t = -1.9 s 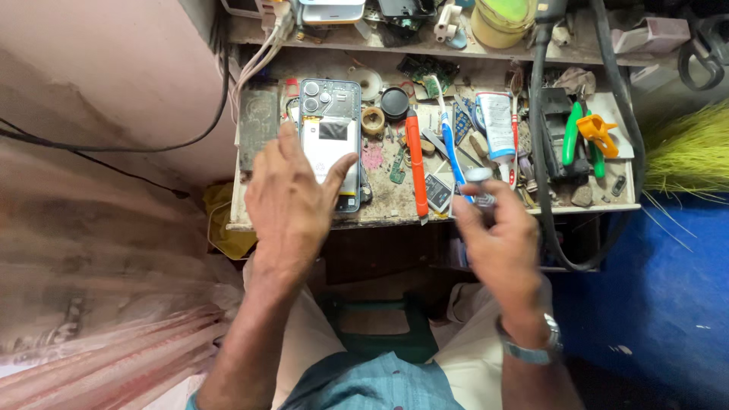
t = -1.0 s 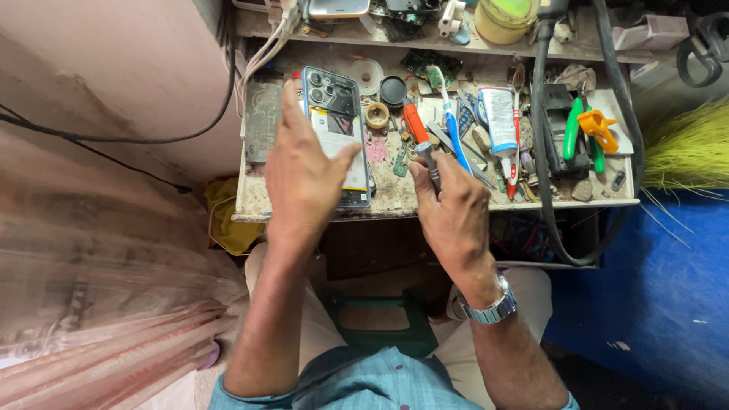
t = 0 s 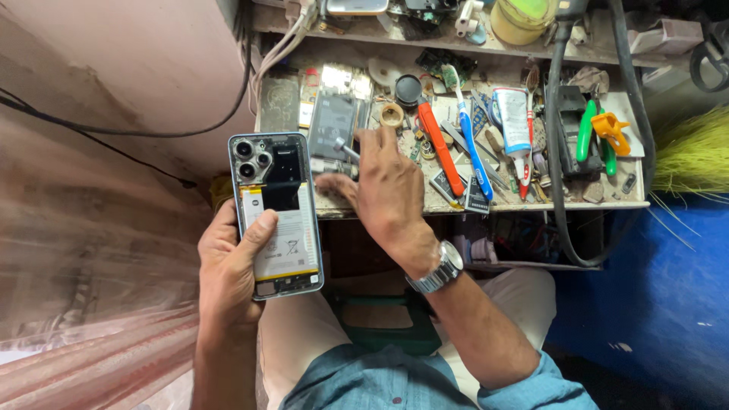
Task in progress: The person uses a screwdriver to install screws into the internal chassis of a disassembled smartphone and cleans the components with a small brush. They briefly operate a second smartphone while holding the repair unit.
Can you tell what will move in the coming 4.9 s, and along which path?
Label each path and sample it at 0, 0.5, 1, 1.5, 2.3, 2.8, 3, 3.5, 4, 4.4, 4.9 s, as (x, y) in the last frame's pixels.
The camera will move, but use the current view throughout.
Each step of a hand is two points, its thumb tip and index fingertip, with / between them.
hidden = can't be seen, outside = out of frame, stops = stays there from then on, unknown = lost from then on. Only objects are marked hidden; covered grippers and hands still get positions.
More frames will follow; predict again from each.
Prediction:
blue smartphone with back cover removed: (276, 214) (327, 190) (323, 182) (348, 192) (369, 219) (375, 220) (381, 222) (376, 221) (370, 220) stops
silver precision screwdriver: (350, 153) (435, 164) (476, 182) (530, 174) (458, 153) (457, 153) (455, 157) (446, 157) (452, 154) stops
orange utility knife: (441, 149) (433, 129) (454, 133) (438, 115) stops
blue and white toothbrush: (468, 134) (468, 134) (469, 117) (450, 112) stops
left hand: (268, 214)/(269, 200) (325, 187)/(328, 144) (313, 176)/(335, 137) (324, 168)/(368, 153) (324, 185)/(388, 170) (338, 192)/(396, 174) (350, 197)/(399, 175) (347, 187)/(397, 181) (344, 185)/(392, 179) stops
right hand: (312, 183)/(361, 138) (419, 177)/(437, 165) (444, 197)/(484, 169) (554, 149)/(515, 167) (438, 151)/(457, 144) (444, 151)/(458, 148) (436, 158)/(450, 149) (437, 163)/(439, 139) (431, 161)/(430, 144) (437, 164)/(436, 143) (439, 171)/(430, 152)

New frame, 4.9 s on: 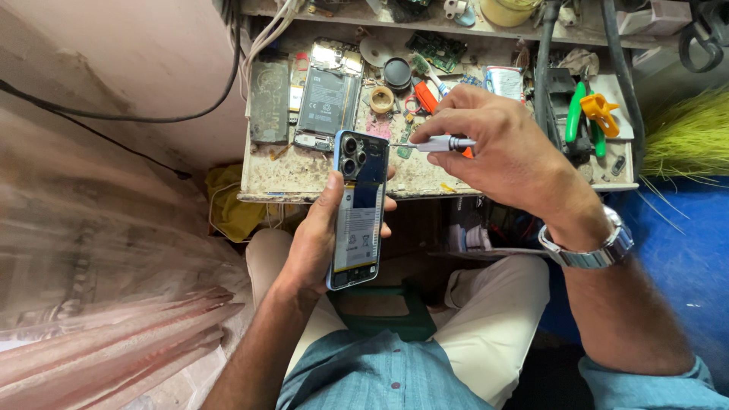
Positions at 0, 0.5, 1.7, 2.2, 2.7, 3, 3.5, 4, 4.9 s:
blue smartphone with back cover removed: (358, 210) (321, 215) (332, 220) (336, 221) (343, 220) (343, 219) (350, 216) (350, 217) (329, 215)
silver precision screwdriver: (442, 143) (429, 161) (402, 158) (392, 158) (380, 162) (398, 164) (405, 154) stops
left hand: (330, 174)/(379, 169) (277, 177)/(341, 162) (290, 183)/(352, 170) (299, 187)/(358, 176) (316, 195)/(355, 178) (314, 189)/(358, 181) (327, 186)/(358, 177) (326, 183)/(369, 180) (291, 179)/(350, 167)
right hand: (428, 158)/(418, 139) (427, 173)/(419, 153) (390, 172)/(392, 149) (377, 169)/(378, 149) (382, 169)/(390, 160) (378, 171)/(378, 146) (387, 164)/(381, 119) (389, 161)/(392, 146) (403, 158)/(401, 142)

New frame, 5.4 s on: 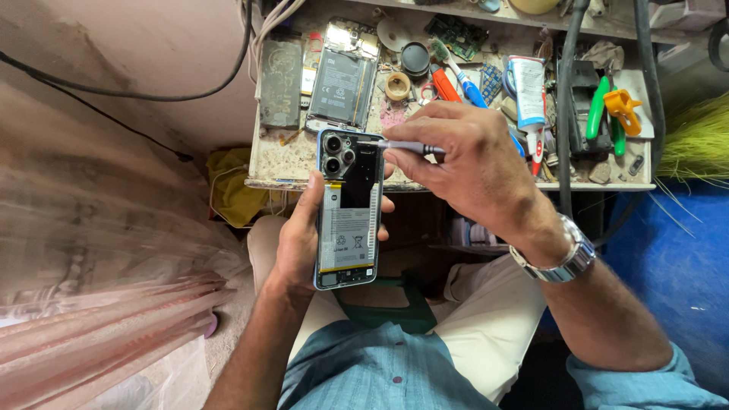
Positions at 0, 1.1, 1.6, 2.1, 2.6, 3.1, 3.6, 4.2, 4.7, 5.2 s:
blue smartphone with back cover removed: (349, 210) (356, 215) (378, 209) (380, 183) (347, 193) (334, 202) (331, 204) (330, 207) stops
silver precision screwdriver: (410, 147) (393, 151) (442, 145) (451, 114) (466, 141) (463, 127) (461, 116) (447, 107) stops
left hand: (309, 170)/(373, 164) (339, 186)/(367, 172) (369, 176)/(382, 151) (373, 143)/(393, 124) (315, 151)/(366, 144) (301, 163)/(356, 153) (298, 166)/(353, 154) (284, 161)/(364, 151) (319, 194)/(347, 157) (311, 190)/(339, 168)
right hand: (391, 156)/(389, 134) (387, 164)/(388, 144) (419, 151)/(422, 113) (426, 118)/(425, 98) (448, 150)/(448, 129) (432, 149)/(434, 139) (447, 126)/(455, 116) (427, 119)/(442, 112) (428, 122)/(440, 116) (433, 117)/(440, 118)

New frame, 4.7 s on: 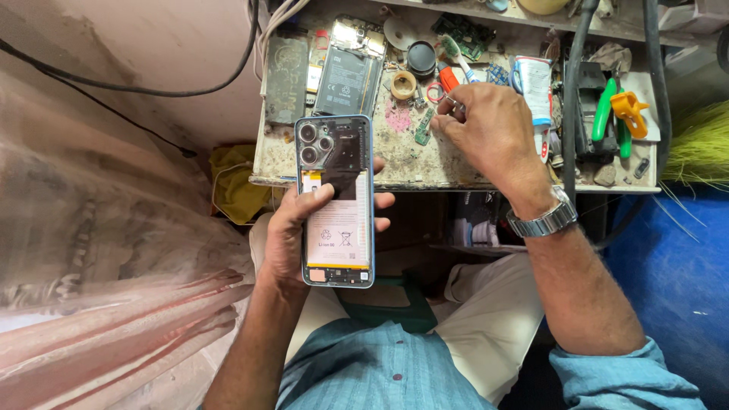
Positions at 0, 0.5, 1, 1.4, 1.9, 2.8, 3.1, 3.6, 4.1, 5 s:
blue smartphone with back cover removed: (336, 202) (337, 205) (336, 208) (340, 210) (340, 205) (354, 202) (338, 192) (335, 187) (334, 177) (332, 163)
silver precision screwdriver: (454, 106) (449, 107) (453, 114) (447, 113) (477, 125) (445, 155) (477, 133) (443, 127) (413, 115) (417, 105)
left hand: (325, 189)/(353, 154) (317, 185)/(345, 164) (337, 191)/(347, 162) (341, 193)/(351, 164) (340, 189)/(351, 155) (364, 192)/(346, 139) (350, 182)/(332, 136) (346, 175)/(328, 131) (350, 166)/(323, 110) (346, 147)/(322, 98)
right hand: (433, 121)/(446, 116) (438, 117)/(445, 117) (438, 127)/(446, 115) (438, 118)/(449, 118) (425, 130)/(422, 113) (400, 158)/(399, 148) (438, 135)/(435, 125) (404, 128)/(403, 125) (372, 121)/(374, 126) (373, 97)/(375, 107)

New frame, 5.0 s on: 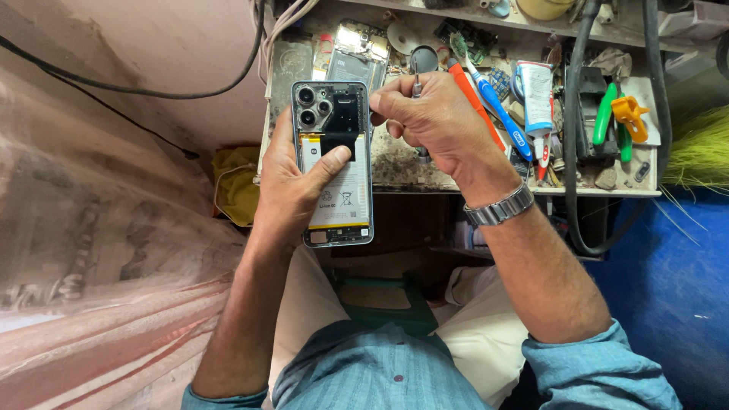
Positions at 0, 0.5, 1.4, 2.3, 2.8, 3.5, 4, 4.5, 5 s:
blue smartphone with back cover removed: (333, 164) (337, 165) (327, 160) (339, 156) (347, 152) (307, 154) (306, 163) (297, 169) (298, 173)
silver precision screwdriver: (418, 108) (408, 98) (418, 112) (419, 109) (424, 112) (468, 109) (429, 95) (400, 60) (401, 78)
left hand: (347, 148)/(324, 100) (352, 152)/(327, 100) (339, 144)/(322, 95) (351, 139)/(332, 93) (360, 136)/(342, 93) (317, 140)/(296, 99) (315, 147)/(293, 101) (306, 154)/(283, 109) (307, 156)/(284, 112)
right hand: (374, 99)/(376, 109) (374, 107)/(381, 115) (373, 95)/(376, 105) (382, 87)/(380, 99) (391, 83)/(384, 98) (430, 94)/(429, 105) (394, 99)/(406, 109) (371, 72)/(379, 68) (377, 89)/(387, 87)

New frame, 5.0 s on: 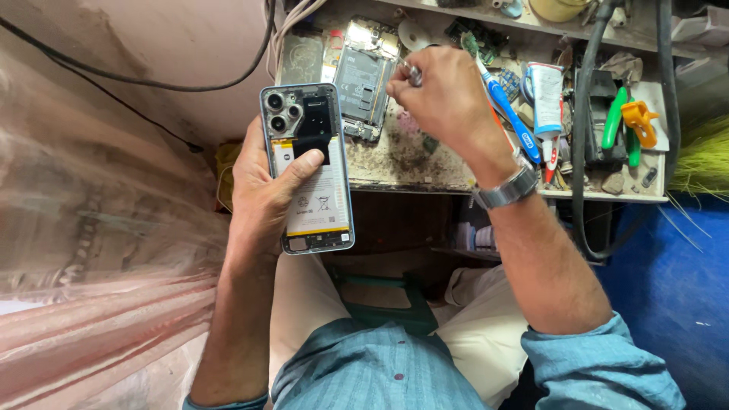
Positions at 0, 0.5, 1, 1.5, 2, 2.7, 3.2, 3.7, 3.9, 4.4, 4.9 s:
blue smartphone with back cover removed: (308, 169) (328, 162) (349, 168) (350, 170) (373, 159) (386, 153) (383, 153) (326, 160) (320, 161) (338, 163) (343, 168)
silver precision screwdriver: (413, 75) (434, 85) (445, 138) (427, 139) (428, 123) (463, 125) (468, 123) (464, 132) (436, 130) (451, 130) (418, 145)
left hand: (317, 152)/(295, 107) (328, 154)/(324, 116) (351, 167)/(366, 116) (357, 177)/(371, 131) (377, 161)/(398, 122) (390, 155)/(412, 116) (385, 156)/(406, 112) (327, 161)/(350, 112) (320, 162)/(342, 110) (333, 166)/(361, 119) (342, 172)/(364, 138)
right hand: (389, 86)/(399, 84) (431, 105)/(424, 64) (423, 139)/(428, 123) (409, 142)/(412, 123) (427, 131)/(428, 106) (442, 127)/(444, 93) (445, 134)/(452, 111) (447, 135)/(452, 129) (438, 134)/(441, 127) (429, 138)/(430, 119) (393, 151)/(392, 130)

